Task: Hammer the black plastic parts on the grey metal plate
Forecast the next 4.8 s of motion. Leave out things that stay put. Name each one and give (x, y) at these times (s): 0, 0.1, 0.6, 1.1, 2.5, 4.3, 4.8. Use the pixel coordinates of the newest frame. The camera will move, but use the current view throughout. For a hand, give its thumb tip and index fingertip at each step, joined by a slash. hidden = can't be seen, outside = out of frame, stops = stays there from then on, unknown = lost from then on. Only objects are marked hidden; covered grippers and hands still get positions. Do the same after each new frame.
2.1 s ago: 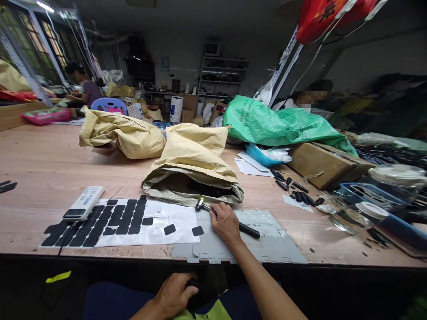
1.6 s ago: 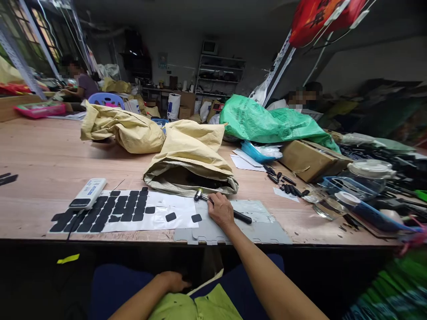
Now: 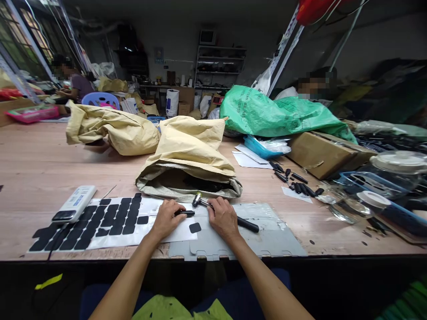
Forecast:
small hammer with black handle: (225, 214) (226, 214) (227, 218) (221, 222) (222, 212) stops

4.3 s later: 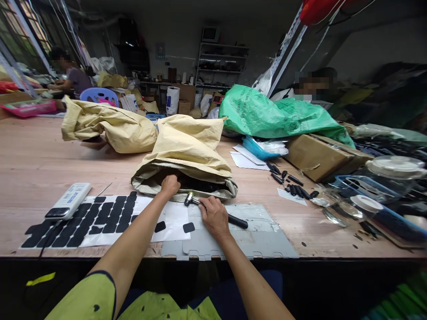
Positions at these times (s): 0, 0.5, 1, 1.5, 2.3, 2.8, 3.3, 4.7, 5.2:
small hammer with black handle: (216, 212) (216, 212) (212, 219) (207, 229) (216, 209) (218, 210) (216, 209) (217, 209) (210, 224)
black plastic part: hidden (180, 213) (180, 212) (179, 212) (178, 210) (197, 319) hidden hidden hidden
right hand: (202, 205)/(200, 201) (202, 205)/(200, 201) (197, 207)/(194, 201) (192, 216)/(189, 210) (203, 203)/(201, 199) (202, 203)/(201, 200) (203, 203)/(201, 200) (203, 203)/(200, 198) (194, 212)/(189, 204)

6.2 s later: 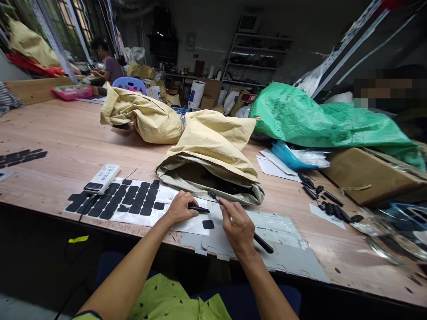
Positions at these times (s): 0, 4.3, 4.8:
small hammer with black handle: (240, 223) (276, 229) (276, 229)
yellowish open collecting sack: hidden (191, 276) (193, 287)
left hand: (198, 213)/(198, 208) (158, 242)/(153, 236) (161, 267)/(154, 264)
right hand: (223, 206)/(219, 198) (233, 258)/(235, 257) (234, 282)/(232, 278)

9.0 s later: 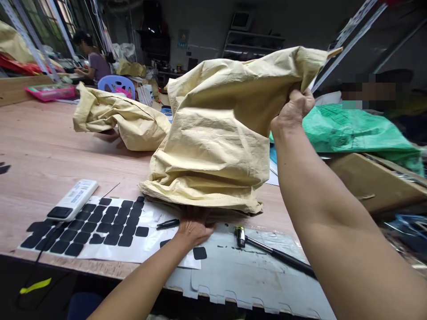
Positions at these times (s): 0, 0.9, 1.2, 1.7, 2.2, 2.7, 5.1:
yellow woven sack with rolled rim: (217, 133) (219, 141) (227, 134) (223, 141) (228, 146) (221, 145) (209, 158)
black plastic part: (168, 224) (168, 224) (169, 221) (170, 217) (191, 201) (191, 201) hidden
black plastic part: hidden hidden hidden (230, 199) (230, 199) (268, 225) hidden
left hand: (217, 224)/(213, 205) (210, 202)/(213, 185) (206, 199)/(209, 190) (171, 221)/(171, 215) (177, 182)/(171, 176) (164, 177)/(164, 173) (168, 165)/(178, 167)
right hand: (289, 88)/(291, 83) (266, 120)/(263, 120) (270, 132)/(264, 130) (267, 141)/(260, 139) (272, 158)/(269, 151) (261, 209)/(266, 205) (247, 159)/(241, 151)

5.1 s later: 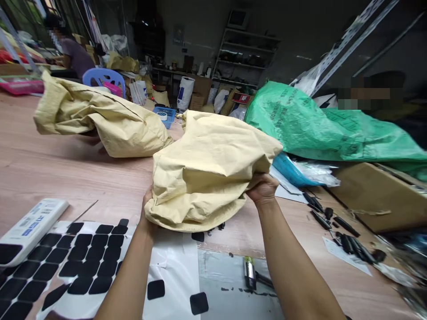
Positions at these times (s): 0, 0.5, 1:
yellow woven sack with rolled rim: (208, 171) (211, 178) (214, 179)
left hand: (157, 180)/(170, 180) (156, 180)/(160, 182) (187, 164)/(180, 162)
right hand: (253, 172)/(245, 161) (256, 185)/(250, 178) (250, 186)/(249, 176)

